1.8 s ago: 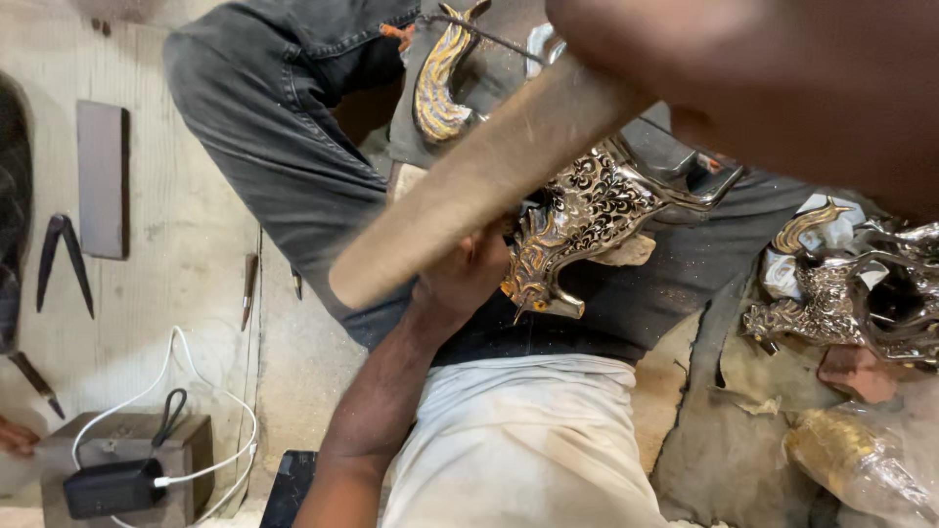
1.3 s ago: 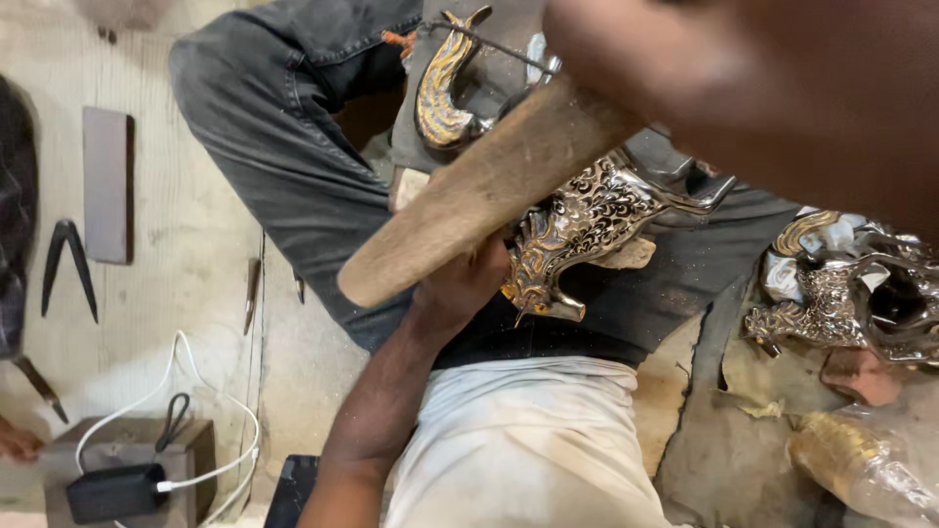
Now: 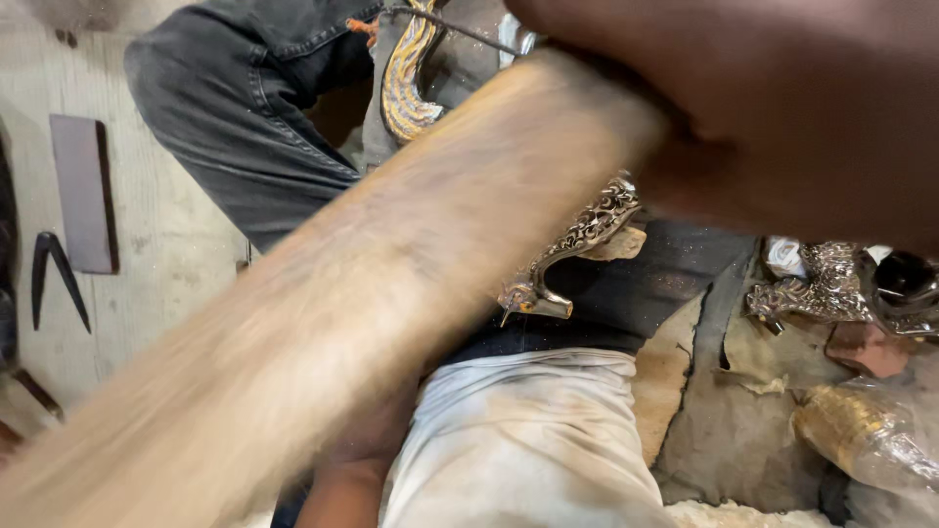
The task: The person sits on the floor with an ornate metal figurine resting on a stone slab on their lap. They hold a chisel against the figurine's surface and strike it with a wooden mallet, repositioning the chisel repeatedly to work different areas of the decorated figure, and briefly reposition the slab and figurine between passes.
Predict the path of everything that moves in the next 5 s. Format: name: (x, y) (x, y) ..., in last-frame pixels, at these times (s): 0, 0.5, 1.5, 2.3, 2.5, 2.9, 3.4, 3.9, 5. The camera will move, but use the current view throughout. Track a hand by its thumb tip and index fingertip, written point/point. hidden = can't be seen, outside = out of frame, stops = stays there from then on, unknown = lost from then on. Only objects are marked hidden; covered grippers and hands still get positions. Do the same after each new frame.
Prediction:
wooden mallet stick: (381, 279) hidden hidden (426, 211) (434, 223) (287, 211) (355, 234) (457, 201) (451, 262)
dark metal chisel: hidden hidden (180, 169) hidden hidden hidden hidden hidden (459, 175)
left hand: (473, 227)/(468, 194) (470, 225)/(457, 186) (234, 166)/(161, 149) (500, 221)/(441, 150) (492, 220)/(445, 160) (482, 212)/(461, 182) (481, 203)/(468, 157) (472, 205)/(465, 165) (492, 209)/(460, 164)

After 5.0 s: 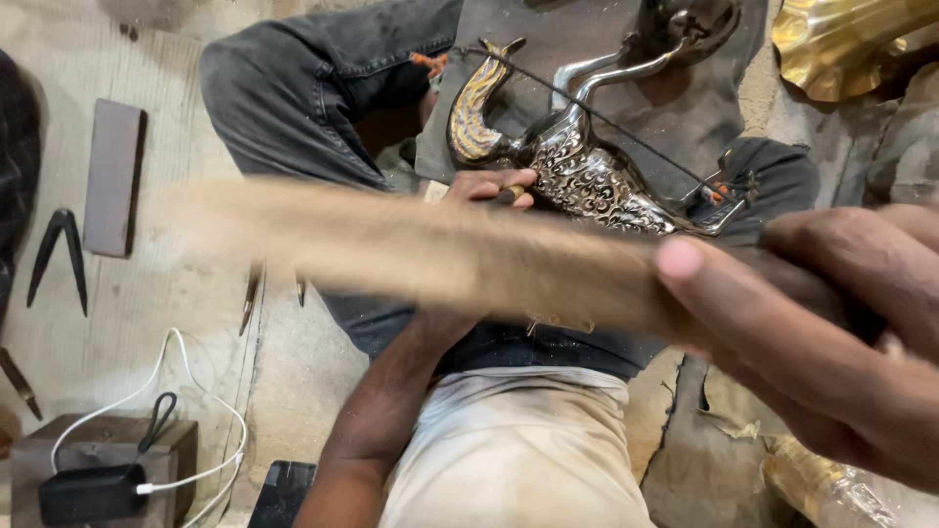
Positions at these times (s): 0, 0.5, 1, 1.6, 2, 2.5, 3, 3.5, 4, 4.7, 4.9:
wooden mallet stick: (514, 264) (510, 283) (554, 258) (473, 113) (561, 17) (467, 18) (413, 89) (417, 129) (586, 149) (822, 206) (718, 266)
dark metal chisel: (506, 195) (495, 208) (516, 194) (479, 160) (479, 139) (486, 137) (492, 152) (483, 184) (475, 212) (499, 115) (591, 177)
left hand: (531, 229)/(508, 186) (532, 232)/(517, 197) (534, 218)/(510, 194) (510, 164)/(473, 147) (509, 162)/(481, 131) (514, 160)/(489, 129) (512, 171)/(487, 131) (516, 173)/(482, 146) (486, 192)/(467, 173) (530, 159)/(522, 138) (604, 208)/(592, 167)
right hand: (690, 332)/(647, 252) (700, 340)/(657, 268) (731, 329)/(668, 273) (700, 216)/(671, 92) (670, 155)/(644, 23) (641, 121)/(613, 38) (651, 172)/(624, 51) (651, 195)/(619, 64) (698, 270)/(623, 122) (731, 273)/(747, 268) (703, 290)/(713, 282)

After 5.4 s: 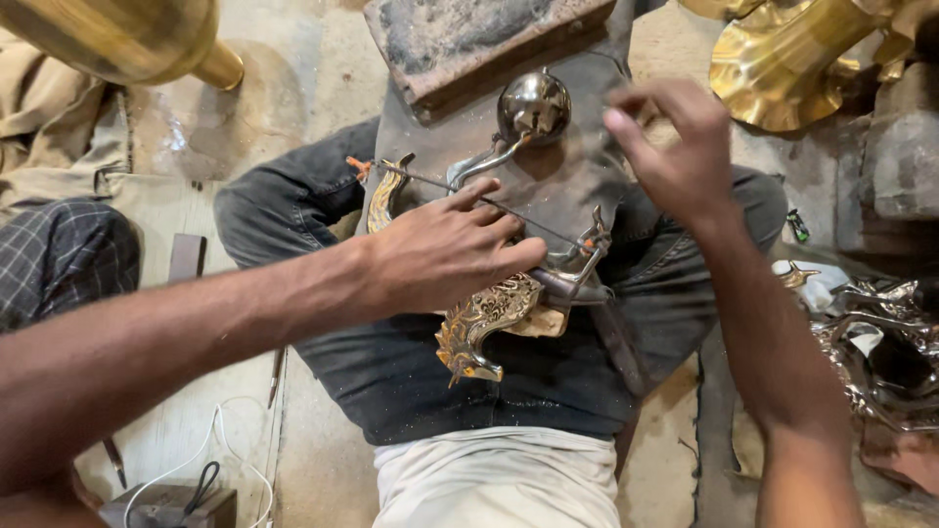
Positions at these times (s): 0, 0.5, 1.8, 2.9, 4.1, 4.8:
dark metal chisel: (546, 277) (489, 290) (522, 142) (361, 98) hidden (379, 23)
ornate metal horse figurine on a ball: (496, 286) (473, 244) (483, 180) (481, 195) (476, 194) (473, 190)
flat stone slab: (477, 41) (450, 29) (433, 266) (450, 282) stops
black elastic cord with orange hooks: (491, 202) (491, 202) (491, 202) (487, 155) (492, 141) (486, 139)
left hand: (486, 268)/(517, 252) (425, 268)/(454, 256) (431, 185)/(483, 135) (400, 126)/(393, 101) (415, 97)/(418, 85) outside/(431, 32)
right hand: (612, 117)/(617, 99) (527, 74)/outside (468, 345)/(516, 282) (591, 172)/(597, 180) (585, 159)/(590, 161) (594, 145)/(597, 151)

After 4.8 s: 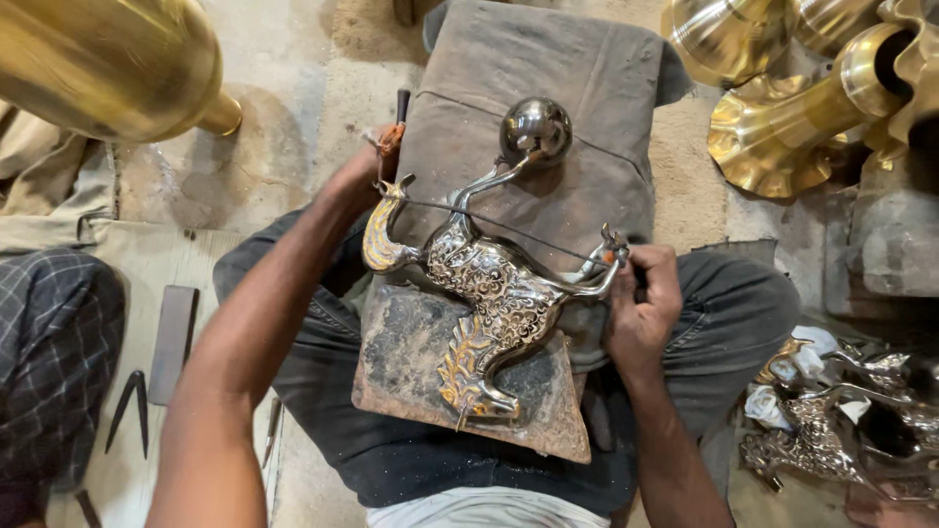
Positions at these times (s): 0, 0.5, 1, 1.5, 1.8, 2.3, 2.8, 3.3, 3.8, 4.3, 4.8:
dark metal chisel: (401, 111) (416, 131) (386, 111) (384, 107) (376, 85) (307, 116) (348, 163) (342, 202) (327, 219) (277, 219) (519, 292)
ornate metal horse figurine on a ball: (494, 283) (482, 271) (471, 272) stops
black elastic cord with orange hooks: (506, 227) (522, 228) (521, 211) (520, 202) (542, 169) (486, 182) (487, 182) (491, 188) (497, 215) (505, 201) (505, 201)
left hand: (460, 86)/(453, 120) (427, 197)/(420, 156) (419, 178)/(383, 157) (426, 161)/(378, 149) (430, 142)/(384, 127) (367, 135)/(332, 122) (395, 195)/(375, 176) (401, 220)/(372, 206) (388, 232)/(343, 237) (331, 227)/(306, 228) (527, 346)/(553, 286)
right hand: (618, 250)/(619, 251) (632, 187)/(629, 185) (715, 280)/(696, 277) (651, 122)/(656, 111) (704, 183)/(706, 198) (581, 251)/(583, 223) (596, 303)/(567, 294) (595, 269)/(568, 257) (556, 234)/(534, 225) (530, 243)/(518, 233) (688, 319)/(685, 295)

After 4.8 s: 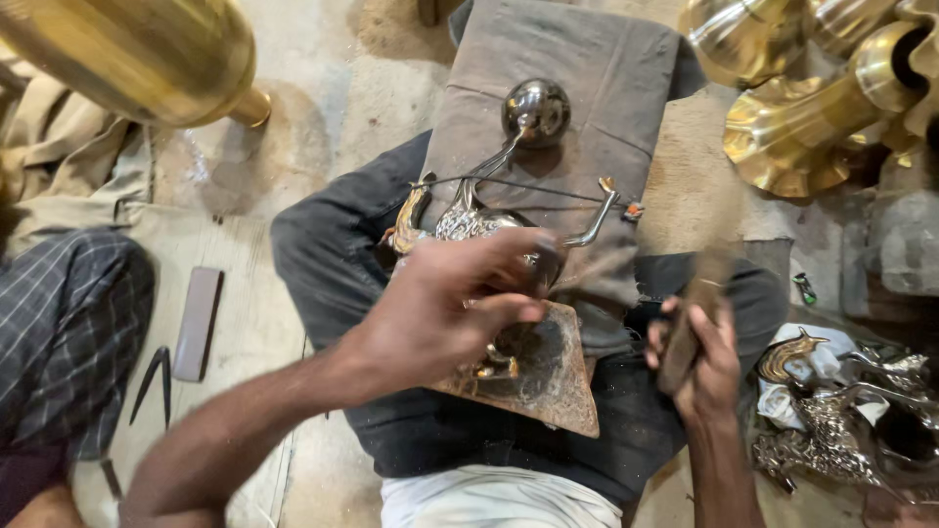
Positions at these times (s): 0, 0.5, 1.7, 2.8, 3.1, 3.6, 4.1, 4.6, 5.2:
wooden mallet stick: (698, 301) (774, 278) (804, 273) (715, 224) (863, 131) (824, 78) (831, 73) (753, 101) (568, 221)
dark metal chisel: (531, 257) (628, 290) (608, 280) (555, 284) (563, 268) (545, 271) (536, 270) (528, 273) (511, 290)
left hand: (538, 309)/(563, 251) (560, 312)/(641, 263) (530, 316)/(606, 256) (508, 302)/(573, 244) (508, 297)/(562, 236) (500, 294)/(542, 246) (496, 296)/(536, 238) (494, 298)/(526, 241) (490, 299)/(510, 260)
right hand: (698, 305)/(696, 283) (722, 333)/(742, 318) (783, 232)/(813, 222) (791, 207)/(802, 183) (782, 192)/(789, 173) (734, 188)/(767, 130) (725, 171)/(776, 99) (715, 193)/(743, 139) (679, 213)/(668, 170)

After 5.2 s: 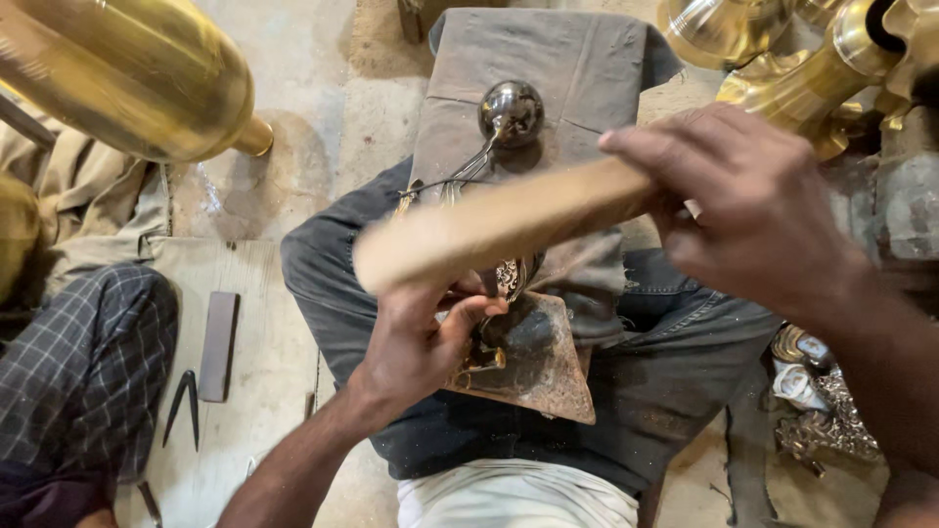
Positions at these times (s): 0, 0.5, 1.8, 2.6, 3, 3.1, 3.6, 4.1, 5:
wooden mallet stick: (536, 213) (520, 222) (511, 222) (520, 222) (524, 223) (520, 218) (526, 199) (550, 191) (560, 204)
dark metal chisel: (490, 283) (486, 285) (483, 284) (483, 282) (482, 280) (481, 280) (478, 265) stops
left hand: (472, 295)/(484, 254) (468, 297)/(474, 260) (459, 303)/(471, 262) (465, 301)/(471, 259) (477, 300)/(470, 253) (477, 301)/(472, 264) (479, 302)/(469, 235) (489, 303)/(474, 236) (490, 302)/(476, 234)
right hand: (641, 194)/(621, 154) (630, 194)/(610, 151) (621, 197)/(597, 157) (628, 210)/(612, 165) (634, 212)/(606, 176) (633, 204)/(612, 166) (642, 199)/(619, 159) (665, 199)/(632, 157) (669, 238)/(638, 184)

